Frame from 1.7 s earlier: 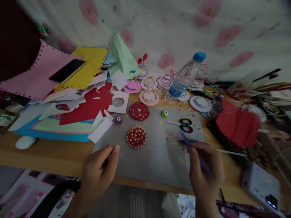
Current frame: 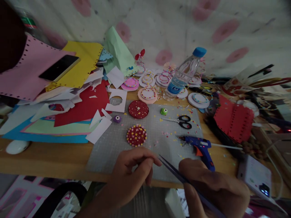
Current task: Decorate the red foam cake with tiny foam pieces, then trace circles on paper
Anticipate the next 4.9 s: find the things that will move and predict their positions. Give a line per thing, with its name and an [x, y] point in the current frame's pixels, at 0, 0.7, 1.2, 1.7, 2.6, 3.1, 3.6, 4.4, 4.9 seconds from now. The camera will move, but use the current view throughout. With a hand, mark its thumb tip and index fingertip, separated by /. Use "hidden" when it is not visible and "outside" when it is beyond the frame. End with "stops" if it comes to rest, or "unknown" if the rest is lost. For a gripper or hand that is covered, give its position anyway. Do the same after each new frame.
purple tweezers: [189, 184] [187, 184] [195, 175] [200, 171] [225, 177] [245, 199] [195, 184] [145, 184] [132, 192]
tiny pink foam piece: [156, 152] [157, 150] [159, 148] [166, 152] [189, 146] [200, 153] [181, 150] [137, 156] [135, 155]
left hand: [153, 161]/[159, 169] [153, 156]/[152, 169] [157, 143]/[161, 151] [166, 145]/[169, 157] [167, 127]/[172, 119] [177, 103]/[181, 99] [157, 134]/[155, 148] [147, 163]/[144, 179] [141, 166]/[138, 187]
right hand: [186, 182]/[201, 188] [180, 176]/[196, 182] [191, 170]/[206, 169] [196, 166]/[210, 166] [217, 172]/[242, 179] [231, 187]/[270, 202] [192, 185]/[196, 202] [150, 195]/[146, 188] [192, 152]/[206, 155]

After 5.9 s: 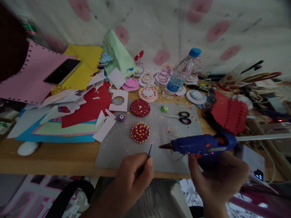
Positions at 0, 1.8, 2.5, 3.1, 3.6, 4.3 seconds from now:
purple tweezers: [147, 159] [149, 160] [149, 161] [149, 159] [148, 159] [144, 166]
blue hot glue gun: [205, 146] [204, 148] [203, 147] [202, 147] [205, 147] [200, 132]
left hand: [153, 158]/[146, 179] [152, 162]/[144, 181] [152, 162]/[142, 180] [152, 161]/[143, 180] [153, 159]/[144, 179] [152, 150]/[147, 172]
right hand: [187, 153]/[214, 166] [192, 155]/[213, 178] unknown

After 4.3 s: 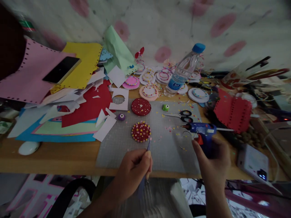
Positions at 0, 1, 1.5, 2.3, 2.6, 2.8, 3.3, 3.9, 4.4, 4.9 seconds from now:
purple tweezers: [145, 167] [141, 162] [145, 157] [146, 156] [146, 157] [148, 160] [158, 145] [172, 126] [161, 130] [160, 130]
blue hot glue gun: [203, 131] [195, 136] stops
tiny pink foam piece: [151, 139] [140, 136] [143, 133] [144, 132] hidden hidden hidden hidden hidden hidden
left hand: [153, 150]/[149, 173] [144, 144]/[143, 160] [147, 141]/[146, 156] [148, 140]/[148, 154] [150, 140]/[147, 155] [151, 142]/[148, 158] [138, 154]/[141, 160] [144, 163]/[145, 143] stops
right hand: [192, 141]/[207, 141] [143, 166]/[142, 166] [147, 163]/[145, 166] [148, 163]/[146, 163] [148, 162]/[146, 164] [150, 163]/[148, 162] unknown

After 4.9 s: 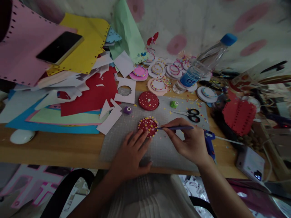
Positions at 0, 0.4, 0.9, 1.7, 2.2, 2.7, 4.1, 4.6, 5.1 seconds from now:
purple tweezers: [175, 128] [178, 125] [176, 126] [175, 128] [177, 133] [174, 139] [174, 135] [175, 135] [176, 134]
right hand: [165, 128]/[164, 128] [167, 125]/[169, 128] [165, 126]/[166, 130] [164, 128]/[163, 128] [168, 133]/[165, 132] [167, 137]/[159, 135] [164, 135]/[162, 133] stops

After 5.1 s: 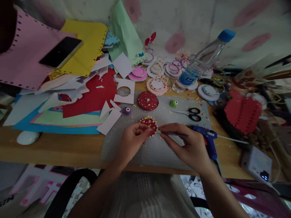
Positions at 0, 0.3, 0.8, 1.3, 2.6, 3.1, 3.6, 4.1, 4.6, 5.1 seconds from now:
purple tweezers: [174, 133] [174, 133] [174, 134] [173, 138] [173, 141] [173, 141] [172, 140] [191, 140] [222, 146] [194, 141]
left hand: [153, 129]/[150, 130] [154, 128]/[150, 131] [154, 128]/[151, 131] [154, 129]/[152, 132] [153, 127]/[151, 130] [153, 127]/[152, 131] [153, 127]/[152, 131] [154, 127]/[150, 131] [154, 129]/[148, 131] [125, 137]/[116, 152]
right hand: [162, 135]/[160, 132] [162, 135]/[160, 131] [163, 135]/[160, 132] [164, 138]/[161, 135] [164, 140]/[159, 138] [167, 139]/[160, 140] [167, 138]/[159, 140] [179, 142]/[178, 139] [209, 144]/[214, 142] [190, 139]/[192, 143]

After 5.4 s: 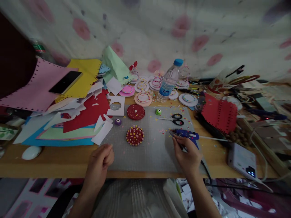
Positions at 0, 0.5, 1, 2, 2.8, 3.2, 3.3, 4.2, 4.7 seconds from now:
purple tweezers: [178, 142] [162, 121] [173, 134] [184, 145] [168, 154] [153, 155] [143, 155] [126, 171] [134, 172]
blue hot glue gun: [189, 136] [189, 136] [189, 136] [189, 136] [189, 136] [189, 136] [189, 136] [189, 136] [176, 142]
tiny yellow foam piece: hidden [155, 119] [150, 126] hidden [142, 150] [139, 141] [136, 139] [129, 144] [141, 149]
left hand: [113, 144]/[102, 161] [106, 149]/[96, 168] [131, 143]/[137, 147] [141, 150]/[145, 152] [141, 151]/[148, 163] [145, 150]/[154, 169] [146, 148]/[148, 172] [132, 153]/[129, 175] [140, 162]/[133, 183]
right hand: [174, 139]/[174, 141] [161, 122]/[162, 123] [164, 131]/[172, 136] [177, 145]/[190, 149] [161, 152]/[173, 158] [155, 159]/[152, 156] [152, 167]/[143, 163] [186, 140]/[197, 142] [171, 148]/[188, 144]

